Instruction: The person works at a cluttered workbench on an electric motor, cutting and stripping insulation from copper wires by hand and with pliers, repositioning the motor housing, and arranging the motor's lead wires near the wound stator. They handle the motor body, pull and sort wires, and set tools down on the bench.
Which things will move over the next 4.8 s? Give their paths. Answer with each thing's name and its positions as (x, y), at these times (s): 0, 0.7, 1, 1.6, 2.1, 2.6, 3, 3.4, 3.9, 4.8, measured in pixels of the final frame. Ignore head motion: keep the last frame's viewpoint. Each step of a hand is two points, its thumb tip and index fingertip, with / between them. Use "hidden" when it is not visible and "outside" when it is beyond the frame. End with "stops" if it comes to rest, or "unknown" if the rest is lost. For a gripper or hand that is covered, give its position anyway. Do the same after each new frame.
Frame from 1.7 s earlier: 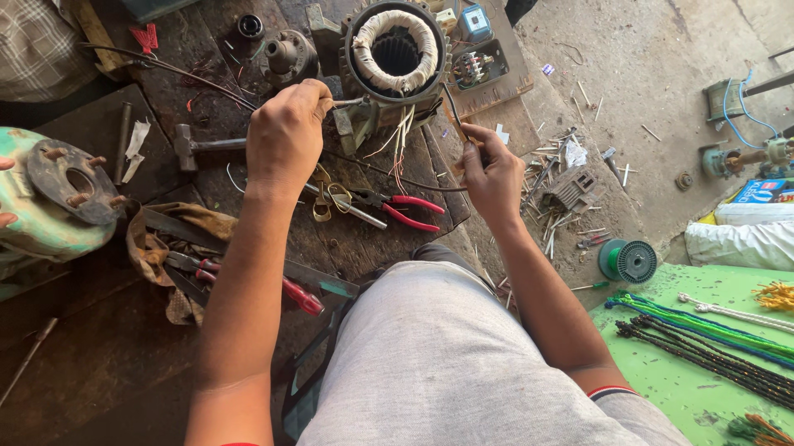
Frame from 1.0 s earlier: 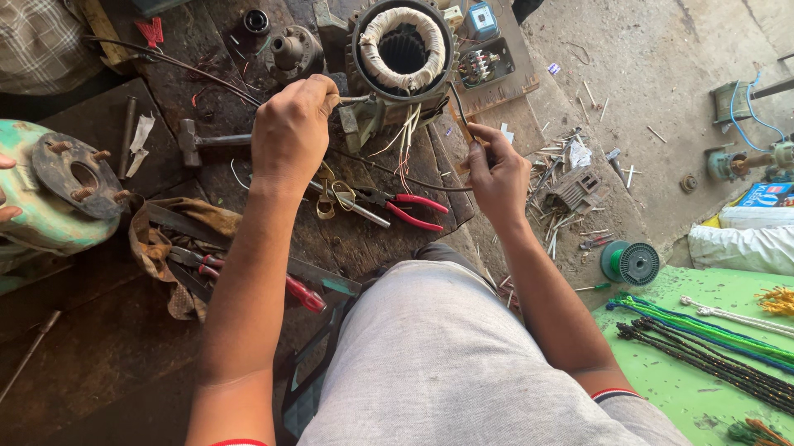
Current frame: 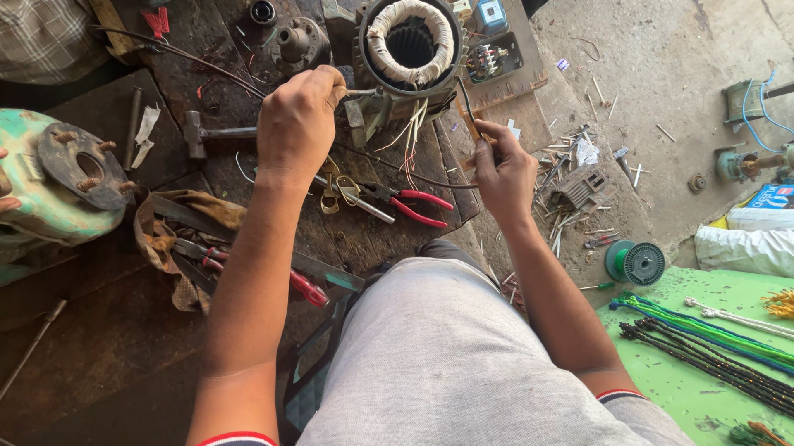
black test lead wire: (409, 172) (409, 178) (409, 183) (416, 171) (417, 172) (415, 180) (416, 193) (416, 193) (423, 184) (420, 175)
right hand: (481, 141)/(478, 124) (474, 168)/(460, 150) (481, 186)/(465, 171) (491, 136)/(483, 119) (491, 142)/(480, 127) (487, 171)/(472, 159) (492, 184)/(481, 169) (491, 177)/(480, 166) (516, 191)/(501, 177) (488, 127)/(481, 112)

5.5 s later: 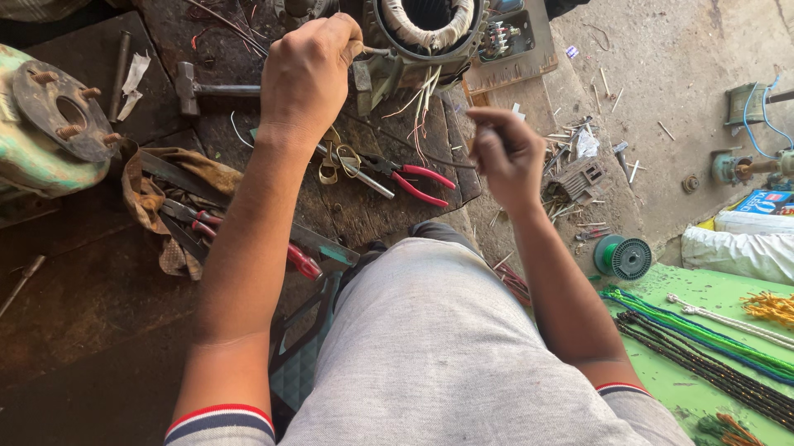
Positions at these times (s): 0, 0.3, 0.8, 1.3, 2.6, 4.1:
black test lead wire: (422, 154) (422, 160) (418, 175) (409, 185) (424, 158) (422, 167)
right hand: (485, 126)/(473, 113) (493, 146)/(481, 133) (499, 174)/(490, 162) (480, 175)/(469, 163) (497, 108)/(491, 94) (504, 168)/(496, 153)

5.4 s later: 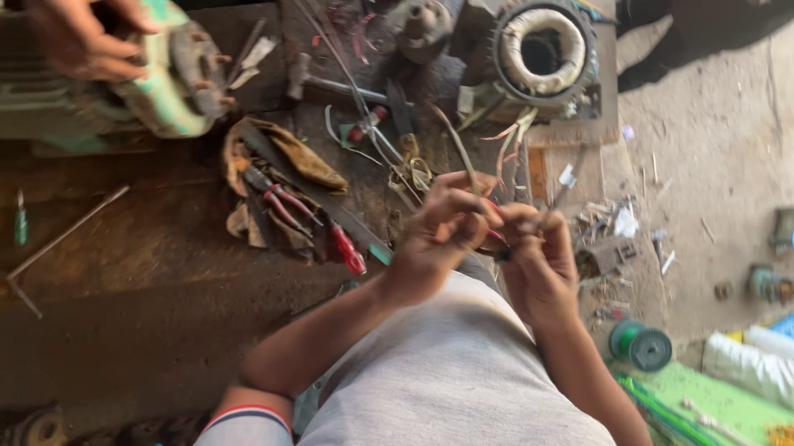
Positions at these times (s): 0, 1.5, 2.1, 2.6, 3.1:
black test lead wire: (478, 245) (490, 227) (389, 240) (316, 193) (278, 199)
test lead wire with grey sleeve: (471, 173) (542, 170) (437, 172) (279, 175) (322, 47)
left hand: (480, 223)/(489, 220) (342, 284)/(341, 275) (274, 282)/(276, 272) (218, 318)/(222, 308) (244, 373)/(246, 365)
right hand: (527, 241)/(529, 236) (550, 232)/(555, 225) (434, 250)/(442, 244) (294, 235)/(295, 221) (217, 258)/(211, 237)

